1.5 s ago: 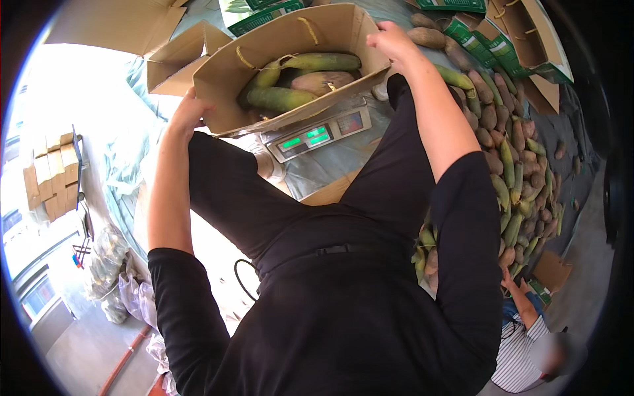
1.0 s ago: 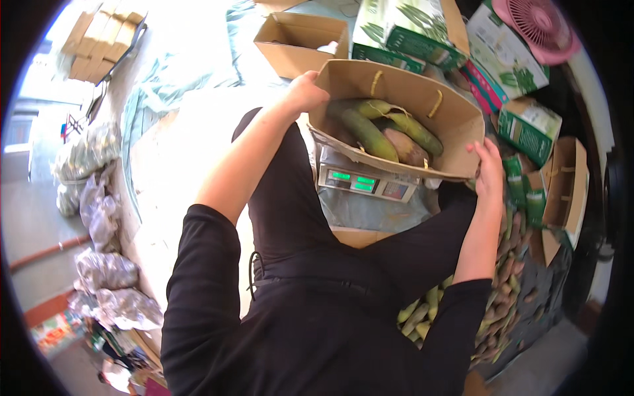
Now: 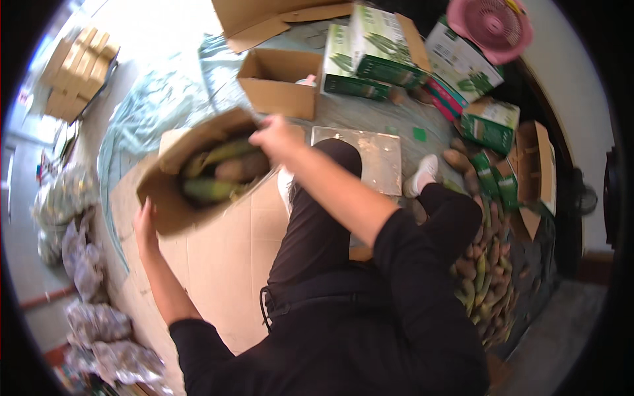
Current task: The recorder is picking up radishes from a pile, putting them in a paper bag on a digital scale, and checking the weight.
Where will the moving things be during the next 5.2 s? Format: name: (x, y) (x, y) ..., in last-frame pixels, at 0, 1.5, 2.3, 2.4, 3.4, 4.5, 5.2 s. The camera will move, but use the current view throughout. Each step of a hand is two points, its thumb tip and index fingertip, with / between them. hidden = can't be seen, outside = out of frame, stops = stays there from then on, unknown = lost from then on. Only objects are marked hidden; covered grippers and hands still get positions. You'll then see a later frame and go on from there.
paper bag with yellow handles: (206, 170) (282, 277) stops
paper bag with yellow handles: (535, 168) (535, 168) (535, 168) (535, 168) (537, 173) (476, 257) (494, 214)
left hand: (148, 199)/(152, 200) (183, 185)/(177, 184) (335, 127)/(335, 118) (333, 127)/(333, 118) (328, 126)/(326, 116) (325, 124)/(322, 114) (326, 124)/(320, 114)
right hand: (254, 139)/(264, 122) (488, 179)/(487, 173) (506, 204)/(513, 207) (508, 202)/(515, 205) (522, 198)/(532, 202) (474, 309)/(482, 306) (488, 263)/(501, 258)

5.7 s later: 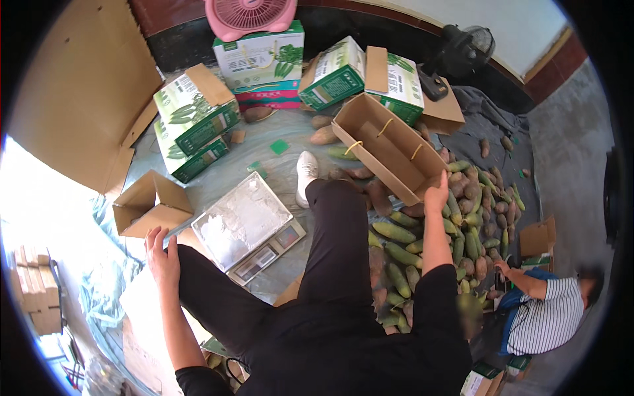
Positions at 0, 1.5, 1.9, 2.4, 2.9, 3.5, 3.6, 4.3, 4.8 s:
paper bag with yellow handles: (388, 148) (235, 203) (235, 203) (233, 205) (232, 204) (234, 203) (234, 204) (224, 221) (233, 202)
brown radish: (376, 265) (376, 265) (376, 265) (376, 265) (372, 261) (372, 246) (377, 230) (219, 191) hidden
left hand: (172, 239)/(165, 233) (155, 257)/(148, 247) (202, 248)/(196, 224) (215, 249)/(217, 232) (216, 250)/(217, 234) (223, 250)/(223, 237) (223, 250)/(222, 240) (220, 254)/(220, 245) (219, 254)/(219, 246)
right hand: (433, 188)/(442, 169) (367, 169)/(366, 160) (383, 259)/(382, 254) (377, 293)/(380, 288) (364, 271)/(382, 263) (365, 254)/(379, 245) (371, 241)/(384, 229) (241, 208)/(233, 171) (226, 221)/(224, 217)

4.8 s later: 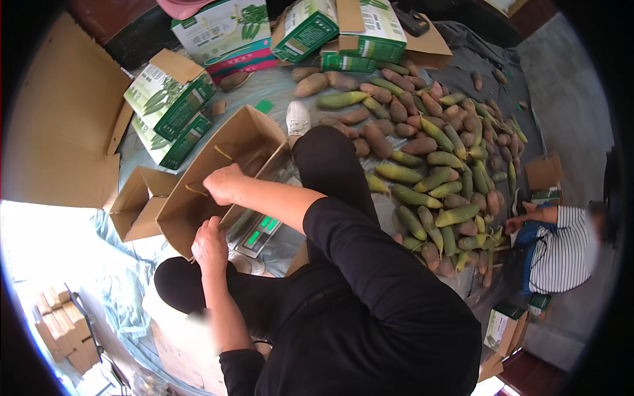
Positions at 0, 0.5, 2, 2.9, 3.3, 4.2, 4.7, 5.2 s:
paper bag with yellow handles: (223, 173) (210, 189) (224, 180) (226, 183) (218, 186) (225, 183) stops
brown radish: (360, 147) (360, 147) (338, 152) (301, 79) (240, 168) hidden hidden hidden
right hand: (221, 195)/(218, 191) (224, 155)/(215, 137) (347, 159)/(347, 145) (323, 98)/(322, 62) (257, 161)/(239, 146) (375, 186)/(377, 179) (367, 202)/(365, 198) (365, 194)/(360, 182)

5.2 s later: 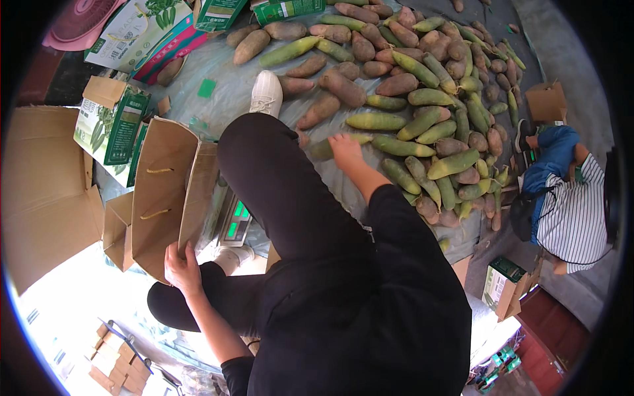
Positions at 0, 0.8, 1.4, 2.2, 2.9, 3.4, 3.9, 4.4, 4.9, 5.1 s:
paper bag with yellow handles: (173, 196) (170, 195) (168, 205) (168, 197) (178, 200) (173, 201) (172, 197) (169, 200) (165, 206) (165, 208)
green radish: (332, 147) (337, 125) (342, 106) (172, 213) (180, 201) stops
green radish: (454, 163) (454, 163) (454, 163) (454, 163) (454, 163) (454, 163) (453, 166) (445, 166) (361, 97) (239, 77)
right hand: (340, 153)/(332, 141) (356, 176)/(355, 171) (339, 128)/(339, 109) (172, 214)/(161, 208) (367, 114)/(371, 108) (427, 192)/(430, 191) (437, 160)/(439, 164) (431, 154)/(428, 158) (373, 114)/(375, 100) (308, 96)/(301, 66)

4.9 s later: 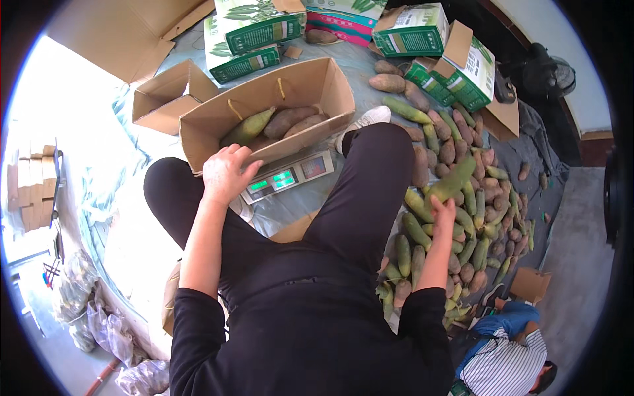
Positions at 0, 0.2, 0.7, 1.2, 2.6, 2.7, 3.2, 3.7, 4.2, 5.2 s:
green radish: (451, 181) (437, 112) (270, 94) hidden hidden hidden (259, 144) stops
curved green radish: (417, 264) (417, 264) (417, 264) (417, 264) (414, 256) (415, 257) (452, 216) (415, 81) (296, 114) (296, 114)
right hand: (434, 198)/(440, 190) (429, 154)/(439, 134) (321, 102)/(311, 83) (409, 131)/(413, 114) (407, 264)/(421, 253) (409, 264)/(422, 252) (436, 217)/(450, 210) (432, 89)/(452, 73) (402, 105)/(405, 94) (402, 268)/(412, 264)

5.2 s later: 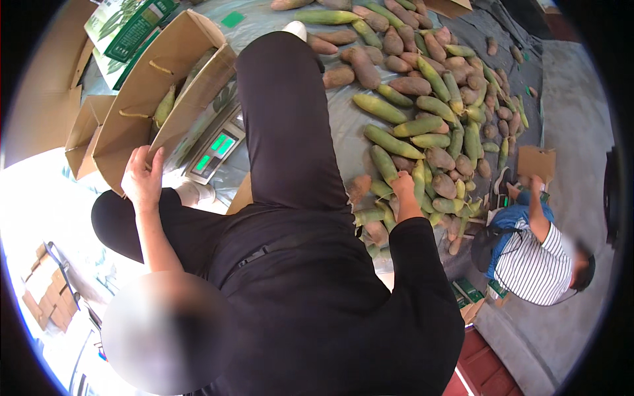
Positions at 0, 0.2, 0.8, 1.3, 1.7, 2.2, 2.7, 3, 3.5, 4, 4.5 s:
paper bag with yellow handles: (163, 99) (162, 97) (159, 98) (156, 101) (153, 103) (149, 109) (151, 108) (152, 109) (165, 101) stops
green radish: (384, 165) (384, 165) (377, 163) (373, 159) (380, 98) (189, 22) (137, 139) (135, 154) hidden hidden hidden
left hand: (160, 149)/(150, 150) (161, 151)/(151, 150) (163, 150)/(154, 154) (167, 151)/(157, 156) (171, 152)/(159, 156) (172, 151)/(161, 154) (172, 153)/(161, 154) (170, 152)/(158, 153) (164, 149)/(153, 146) stops
right hand: (391, 180)/(400, 173) (389, 177)/(400, 164) (376, 179)/(392, 167) (372, 177)/(386, 163) (383, 117)/(393, 104) (230, 29)/outside (150, 129)/(135, 109) (171, 52)/(168, 31) (361, 109)/(366, 99) (367, 188)/(370, 189) (353, 185)/(361, 186)

